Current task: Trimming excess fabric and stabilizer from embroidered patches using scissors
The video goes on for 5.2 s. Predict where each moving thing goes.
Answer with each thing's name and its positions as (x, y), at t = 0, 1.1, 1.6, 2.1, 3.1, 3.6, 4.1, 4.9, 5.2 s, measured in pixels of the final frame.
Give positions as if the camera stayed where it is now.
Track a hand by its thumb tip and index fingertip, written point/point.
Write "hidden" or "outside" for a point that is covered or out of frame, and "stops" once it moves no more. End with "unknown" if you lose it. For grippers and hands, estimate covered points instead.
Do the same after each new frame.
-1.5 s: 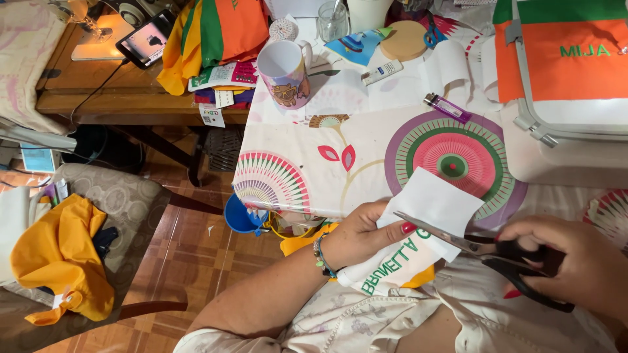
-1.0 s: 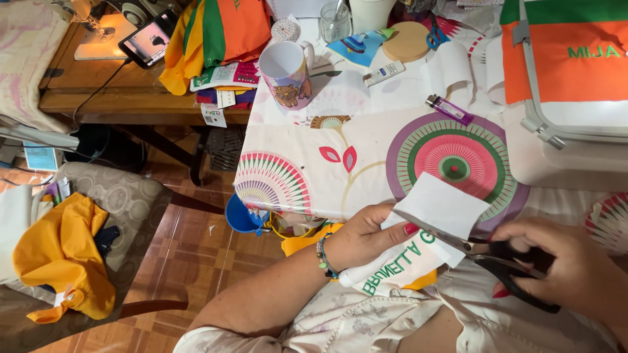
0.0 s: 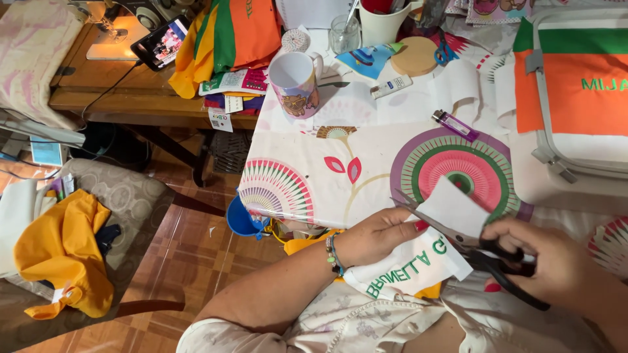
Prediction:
black-handled scissors: (471, 249) (505, 222) (535, 296) (500, 275) (445, 233) (440, 235) (462, 223) (492, 277) (492, 281)
yellow cloth with embroidered name and white backing: (402, 265) (406, 277) (428, 298) (394, 286) (385, 252) (381, 265) (385, 256) (377, 253) (377, 254)
left hand: (425, 226)/(449, 224) (369, 341)/(401, 248) (371, 347)/(409, 317) (330, 282)/(357, 272) (353, 233)/(368, 224) (390, 274)/(403, 255) (381, 248)/(392, 232) (379, 237)/(392, 221) (381, 238)/(389, 234)
right hand: (488, 283)/(488, 243) (465, 257)/(479, 233) (488, 289)/(497, 260) (442, 263)/(463, 239) (419, 242)/(427, 228) (423, 256)/(433, 236) (444, 251)/(447, 226) (503, 312)/(495, 272) (499, 320)/(491, 274)

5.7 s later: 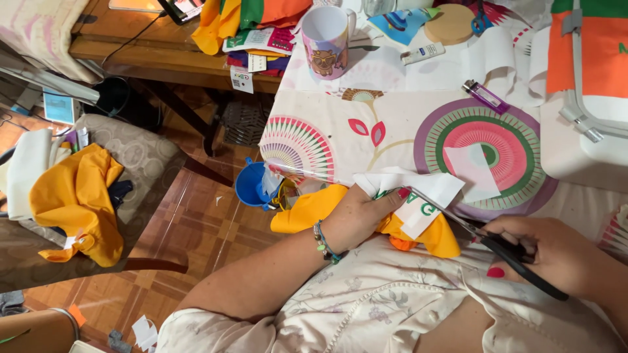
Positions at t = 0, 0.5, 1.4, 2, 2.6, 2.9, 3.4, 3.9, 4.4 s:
yellow cloth with embroidered name and white backing: (397, 214) (395, 217) (397, 225) (395, 229) (397, 232) (399, 233) (411, 229) (430, 237) (433, 240)
left hand: (406, 195)/(416, 184) (404, 205)/(414, 188) (403, 212)/(415, 190) (407, 217)/(425, 199) (413, 221)/(429, 203) (415, 222)/(431, 202) (398, 213)/(404, 200) (400, 211)/(410, 211) (403, 216)/(400, 228)
right hand: (498, 277)/(485, 231) (504, 276)/(495, 238) (504, 277)/(495, 242) (502, 274)/(491, 236) (492, 274)/(474, 240) (490, 270)/(474, 236) (501, 273)/(493, 239) (499, 279)/(502, 260) (501, 278)/(502, 263)

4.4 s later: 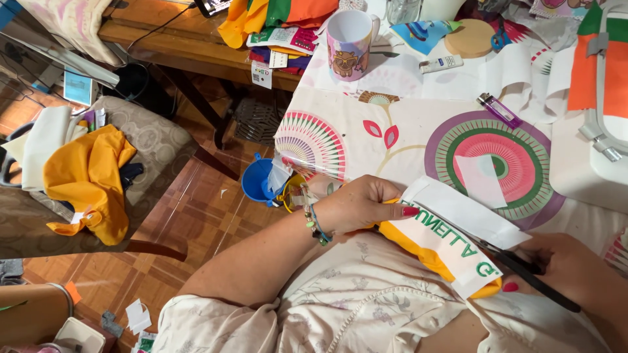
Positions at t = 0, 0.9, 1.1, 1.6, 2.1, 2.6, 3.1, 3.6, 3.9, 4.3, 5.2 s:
black-handled scissors: (498, 255) (489, 251) (491, 254) (491, 252) (493, 250) (503, 245) (522, 255) (508, 255) (498, 255) (519, 261) (508, 247)
yellow cloth with embroidered name and white backing: (442, 238) (445, 242) (445, 242) (448, 241) (452, 242) (454, 248) (453, 224) (448, 227) (454, 243) (462, 247) (464, 241)
left hand: (414, 212)/(410, 225) (420, 216)/(411, 229) (421, 218)/(416, 229) (430, 217)/(425, 228) (433, 215)/(432, 225) (433, 223)/(424, 228) (438, 233)/(450, 230) (438, 240)/(445, 227) (445, 229)/(447, 224) (451, 224)/(457, 222) (464, 218)/(469, 217)
right hand: (503, 287)/(505, 273) (488, 279)/(507, 281) (496, 274)/(518, 279) (496, 277)/(522, 280) (497, 272)/(486, 248) (508, 266)/(524, 230) (519, 254)/(536, 230) (516, 242)/(527, 224) (513, 266)/(502, 234) (507, 280)/(489, 252) (507, 274)/(491, 246)

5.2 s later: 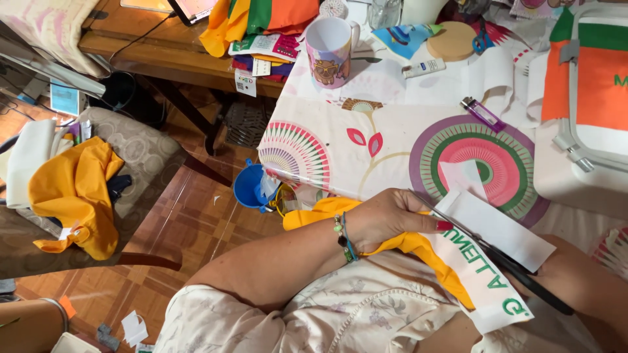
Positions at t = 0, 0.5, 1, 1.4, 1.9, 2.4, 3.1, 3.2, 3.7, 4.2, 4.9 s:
black-handled scissors: (494, 254) (493, 229) (497, 225) (491, 222) (505, 226) (513, 300) (473, 270) (469, 266) (446, 249) (467, 218) (562, 126)
yellow cloth with embroidered name and white backing: (446, 253) (454, 243) (457, 237) (457, 237) (461, 258) (454, 291) (396, 248) (394, 247) (386, 241) (449, 281) (293, 195)
short white stabilizer scrap: (462, 177) (462, 177) (462, 177) (462, 177) (462, 177) (476, 211) (273, 222) (282, 218) hidden hidden hidden
wide white stabilizer strip: (496, 230) (496, 205) (460, 176) (460, 176) (460, 176) (480, 198) (270, 216) (278, 211) hidden hidden hidden
left hand: (445, 230)/(450, 229) (446, 208)/(448, 209) (442, 208)/(453, 199) (441, 211)/(453, 202) (447, 230)/(448, 230) (457, 235)/(479, 204) (272, 219)/(265, 219) (270, 214)/(272, 214) (230, 173)/(227, 169) (374, 288)/(397, 246) (322, 188)/(323, 157)
right hand: (493, 281)/(477, 253) (491, 248)/(490, 228) (497, 252)/(483, 235) (493, 253)/(485, 222) (490, 266)/(481, 237) (474, 321)/(494, 292) (459, 215)/(452, 220) (464, 214)/(458, 220) (446, 239)/(446, 239) (460, 271)/(442, 240) (544, 177)/(552, 127)

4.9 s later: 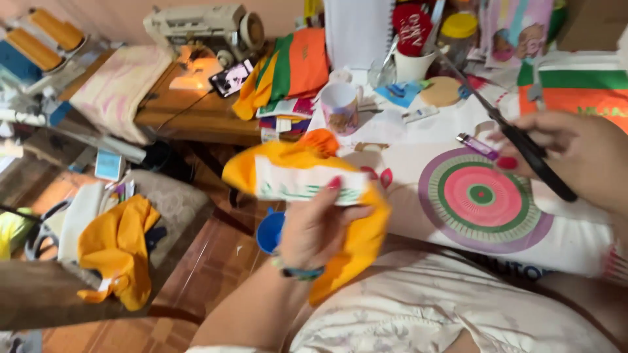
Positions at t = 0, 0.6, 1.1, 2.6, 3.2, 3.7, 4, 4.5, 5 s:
black-handled scissors: (510, 132) (531, 239) (527, 230) (519, 242) (519, 244) (516, 245) (509, 239) stops
yellow cloth with embroidered name and white backing: (319, 196) (407, 210) (417, 196) (434, 217) (438, 217) (439, 219) (442, 220) (443, 220) (447, 221)
left hand: (340, 188)/(339, 168) (421, 206)/(415, 179) (428, 182)/(435, 174) (439, 208)/(454, 202) (440, 205)/(454, 197) (443, 210)/(457, 203) (451, 217)/(464, 203) (449, 217)/(466, 204) (458, 226)/(471, 205)
right hand: (507, 170)/(505, 134) (533, 259)/(536, 227) (535, 266)/(537, 221) (554, 260)/(526, 218) (550, 259)/(530, 224) (540, 258)/(534, 229) (548, 253)/(526, 223) (537, 258)/(527, 231) (535, 257)/(524, 228)

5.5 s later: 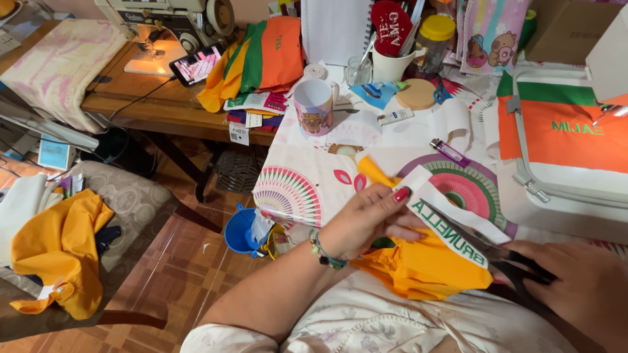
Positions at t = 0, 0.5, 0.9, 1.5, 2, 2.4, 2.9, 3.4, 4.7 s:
black-handled scissors: (491, 253) (491, 251) (483, 254) (482, 249) (482, 250) (482, 251) (482, 252) (481, 229) (494, 248)
narrow white stabilizer strip: hidden hidden hidden (466, 230) (466, 237) (464, 240) (466, 237) (454, 208) (203, 169)
left hand: (410, 201)/(420, 214) (413, 207)/(439, 213) (415, 210)/(436, 215) (423, 217)/(445, 219) (417, 208)/(442, 221) (411, 196)/(437, 221) (410, 195)/(437, 218) (399, 183)/(413, 209) (204, 186)/(214, 202)
right hand: (514, 273)/(504, 249) (531, 271)/(513, 238) (521, 272)/(501, 244) (516, 265)/(494, 243) (515, 260)/(492, 243) (514, 260)/(493, 239) (514, 256)/(503, 246) (502, 254)/(496, 229) (503, 264)/(496, 234)

